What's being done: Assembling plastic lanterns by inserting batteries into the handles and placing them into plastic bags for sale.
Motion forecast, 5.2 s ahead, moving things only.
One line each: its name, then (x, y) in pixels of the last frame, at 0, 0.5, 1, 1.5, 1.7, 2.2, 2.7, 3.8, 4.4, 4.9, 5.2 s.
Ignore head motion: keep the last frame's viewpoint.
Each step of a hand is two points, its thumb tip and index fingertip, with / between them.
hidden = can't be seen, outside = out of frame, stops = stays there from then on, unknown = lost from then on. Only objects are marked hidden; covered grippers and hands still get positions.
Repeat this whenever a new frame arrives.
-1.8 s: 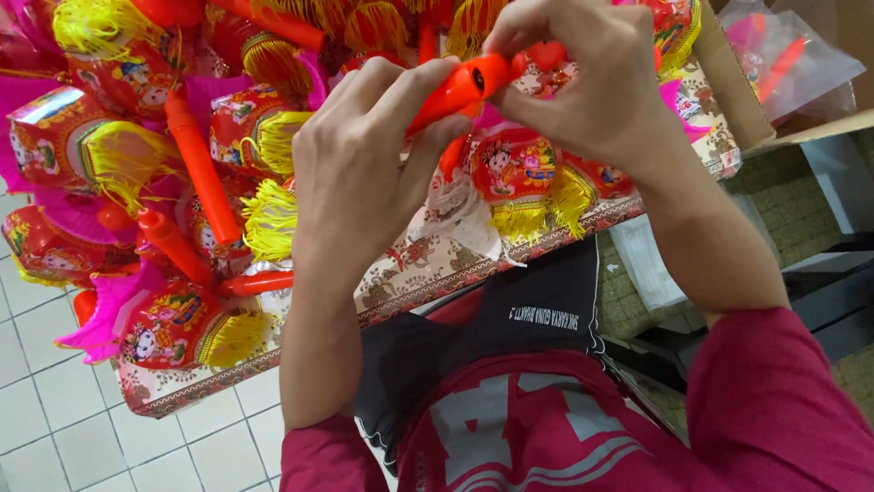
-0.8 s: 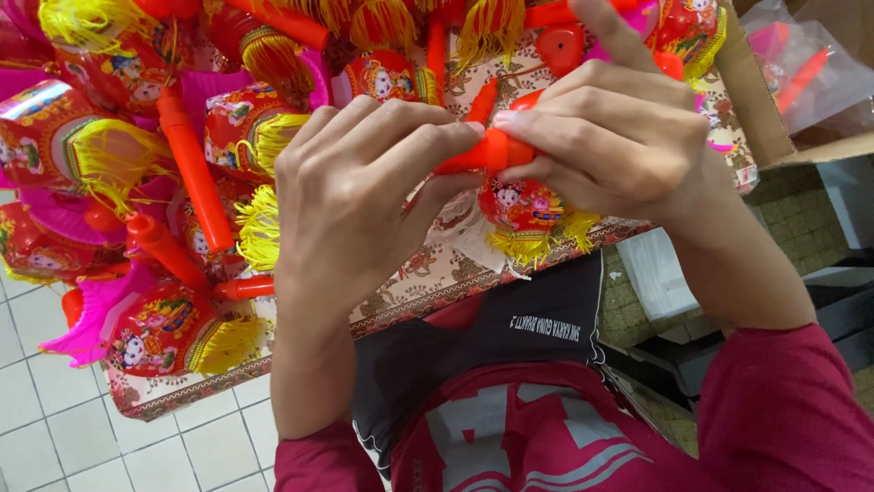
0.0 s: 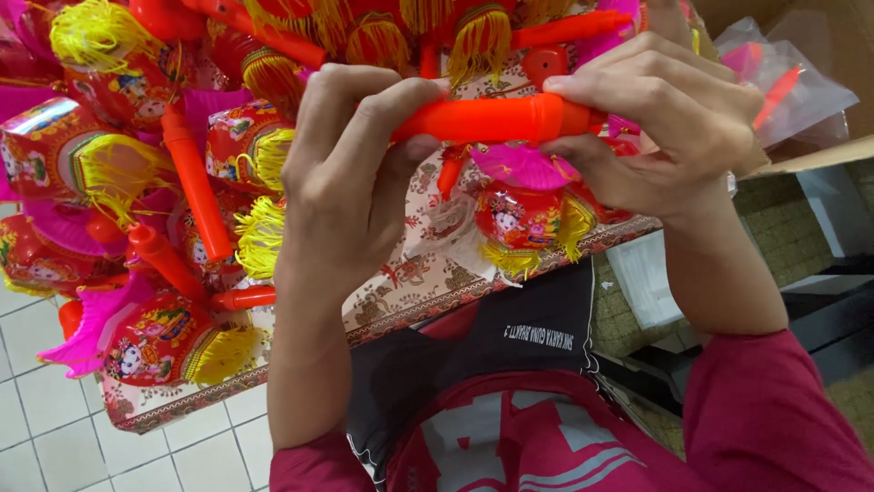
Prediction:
red lantern with pink roof and yellow fringe: (522, 212) (522, 212) (522, 212) (522, 212) (522, 212) (504, 211) (521, 179) (462, 90) (501, 95) (537, 126) (547, 128)
red plastic lantern handle: (485, 119) (491, 110) (483, 125) (484, 113) (480, 120) (445, 100) (396, 111) (322, 77) (393, 105) (429, 106) (439, 142)
white wiping cloth: (448, 225) (448, 225) (448, 225) (448, 225) (448, 225) hidden hidden (460, 237) (579, 110) (615, 151) (630, 179)
left hand: (428, 129)/(434, 85) (436, 135)/(436, 61) (425, 114)/(430, 126) (474, 126)/(459, 85) (443, 106)/(442, 126) (432, 116)/(424, 82) (444, 151)/(449, 98) (388, 122)/(375, 71) (478, 141)/(436, 91) (514, 171)/(462, 86) (547, 200)/(465, 94)
right hand: (541, 143)/(555, 82) (537, 136)/(556, 73) (549, 140)/(543, 94) (524, 115)/(523, 79) (511, 108)/(524, 100) (533, 275)/(543, 99) (506, 225)/(544, 97) (466, 255)/(442, 249) (573, 192)/(564, 140) (602, 160)/(613, 147) (621, 199)/(637, 82)

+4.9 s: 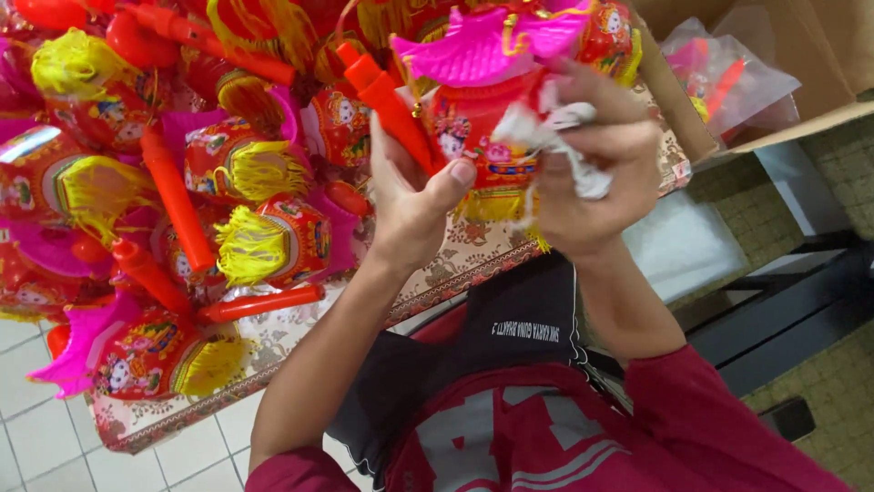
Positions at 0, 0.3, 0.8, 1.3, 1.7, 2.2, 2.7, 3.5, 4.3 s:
red lantern with pink roof and yellow fringe: (489, 120) (496, 121) (471, 111) (479, 113) (500, 110) (492, 127) (505, 133) (510, 167) (527, 188)
red plastic lantern handle: (389, 109) (400, 140) (372, 140) (383, 139) (397, 133) (392, 117) (407, 107) (425, 105) (440, 104)
white wiping cloth: (553, 134) (567, 157) (512, 180) (520, 164) (590, 45) (582, 33) (595, 42) (600, 86) (590, 69)
left hand: (472, 162)/(419, 90) (502, 185)/(420, 96) (477, 164)/(407, 131) (478, 169)/(410, 127) (479, 176)/(427, 115) (516, 198)/(420, 96) (514, 203)/(446, 104) (512, 216)/(452, 93) (479, 234)/(490, 197)
right hand: (544, 144)/(553, 132) (560, 175)/(567, 73) (523, 189)/(535, 177) (511, 158)/(516, 133) (587, 88)/(554, 67) (567, 115)/(546, 53) (593, 122)/(579, 57) (609, 95)/(560, 40) (606, 160)/(591, 79)

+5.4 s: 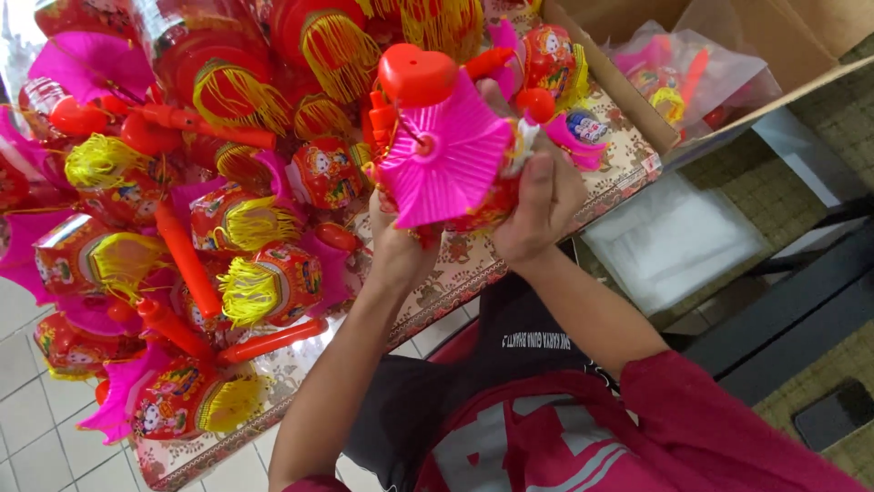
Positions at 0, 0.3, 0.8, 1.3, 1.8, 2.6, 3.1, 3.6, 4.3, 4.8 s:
red lantern with pink roof and yellow fringe: (451, 164) (413, 170) (337, 131) (347, 140) (438, 136) (555, 184) (787, 240) (685, 226) (764, 195) (762, 170)
red plastic lantern handle: (381, 126) (384, 230) (327, 205) (324, 196) (390, 169) (463, 153) (738, 195) (659, 199) (702, 172) (632, 131)
white wiping cloth: (520, 144) (513, 149) (467, 186) (430, 216) stops
clear plastic bag: hidden hidden hidden hidden hidden hidden hidden (699, 263) (725, 291) (776, 344)
left hand: (432, 205)/(414, 187) (364, 180)/(378, 157) (280, 178)/(299, 133) (297, 174)/(294, 117) (413, 176)/(384, 125) (498, 214)/(468, 153) (748, 232)/(739, 203) (672, 216)/(668, 201) (714, 176)/(710, 139) (661, 204)/(615, 127)
right hand: (578, 139)/(502, 117) (545, 115)/(506, 130) (387, 208)/(381, 178) (456, 159)/(451, 96) (489, 167)/(498, 94) (671, 175)/(650, 172) (856, 228)/(859, 242) (644, 287)/(669, 256) unknown

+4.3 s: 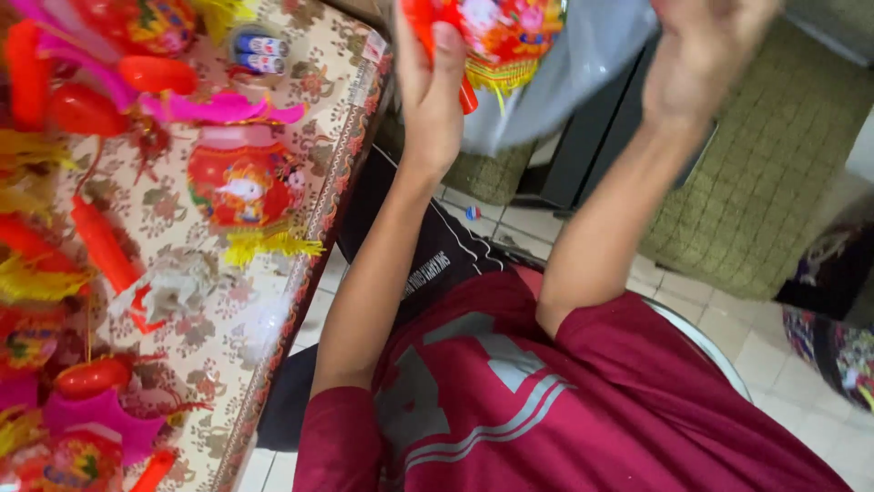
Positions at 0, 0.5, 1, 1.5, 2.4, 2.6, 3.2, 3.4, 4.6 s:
red lantern with pink roof and yellow fringe: (508, 27) (428, 71) (406, 172) (421, 340) (556, 249) (597, 187) outside hidden (396, 313)
red plastic lantern handle: (430, 34) (214, 120) (184, 210) (254, 339) (364, 211) (425, 318) hidden hidden hidden
clear plastic bag: (547, 129) (574, 237) (569, 257) (634, 285) (584, 325) (562, 225) (589, 451) outside (255, 201)
left hand: (440, 39)/outside (335, 202)/(207, 108) (313, 300)/(194, 135) (309, 407)/(343, 246) (429, 116)/(533, 132) unknown

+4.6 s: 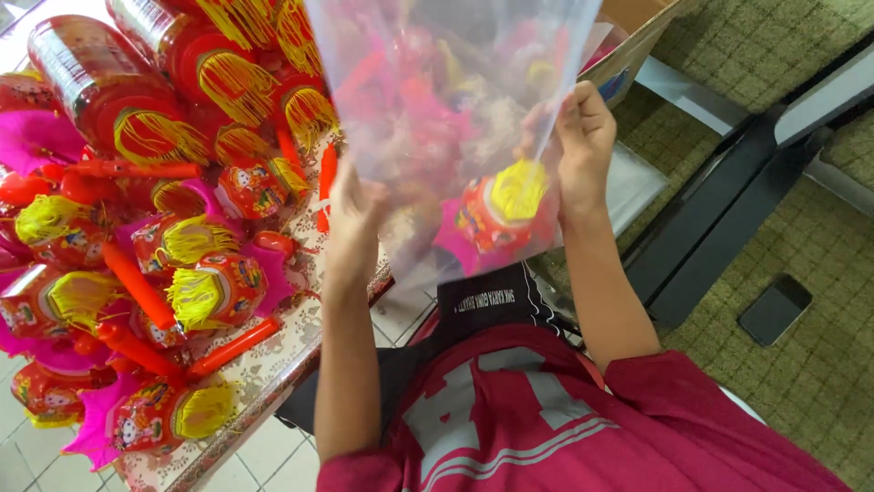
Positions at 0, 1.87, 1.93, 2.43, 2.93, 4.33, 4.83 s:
red lantern with pink roof and yellow fringe: (498, 219) (545, 11) (543, 10) (560, 33) outside (508, 17) (508, 17)
clear plastic bag: (457, 130) (545, 17) (542, 16) (541, 46) outside (501, 12) (501, 12)
red lantern with pink roof and yellow fringe: (427, 164) (427, 164) (427, 164) (427, 164) (427, 164) (318, 199) (352, 118)
red plastic lantern handle: (354, 81) (354, 81) (354, 81) hidden hidden (460, 220) (458, 167)
left hand: (367, 157)/(378, 136) (500, 13)/outside (511, 13)/outside (530, 91)/(502, 70) (463, 5)/(468, 39) (332, 223)/(306, 192) (364, 154)/(284, 107)

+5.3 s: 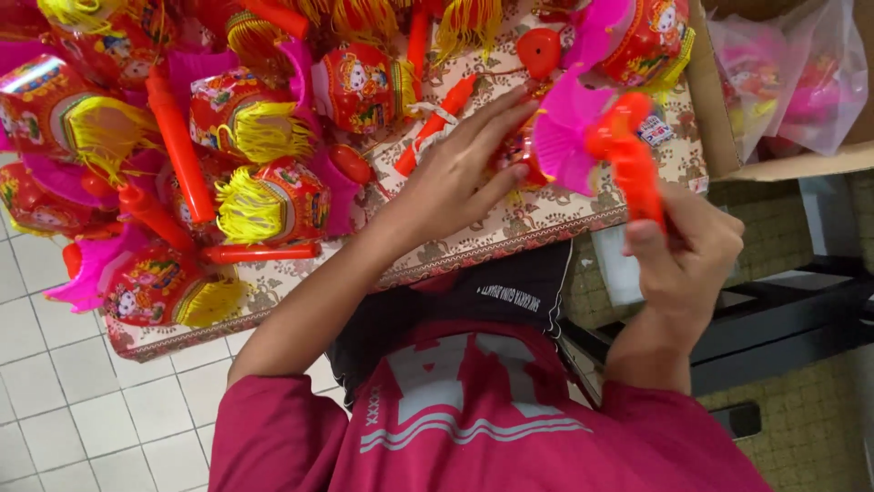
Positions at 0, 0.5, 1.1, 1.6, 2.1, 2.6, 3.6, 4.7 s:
white wiping cloth: (434, 126) (434, 126) (434, 126) (434, 126) (434, 126) (434, 126) (445, 142) (512, 81)
red lantern with pink roof and yellow fringe: (553, 137) (429, 159) stops
red plastic lantern handle: (638, 184) (556, 141) (485, 173) (478, 166) (473, 152) (446, 148) (373, 170) (410, 162)
left hand: (526, 168)/(531, 109) (494, 183)/(473, 112) (434, 159)/(418, 124) (422, 142)/(421, 120) (432, 129)/(420, 102) (422, 118)/(398, 116) (365, 141)/(364, 117) (415, 168)/(401, 115)
right hand: (642, 225)/(630, 196) (528, 159)/(534, 116) (494, 162)/(467, 111) (469, 153)/(458, 103) (454, 137)/(447, 104) (450, 125)/(436, 94) (449, 141)/(424, 107) (472, 67)/(479, 59)

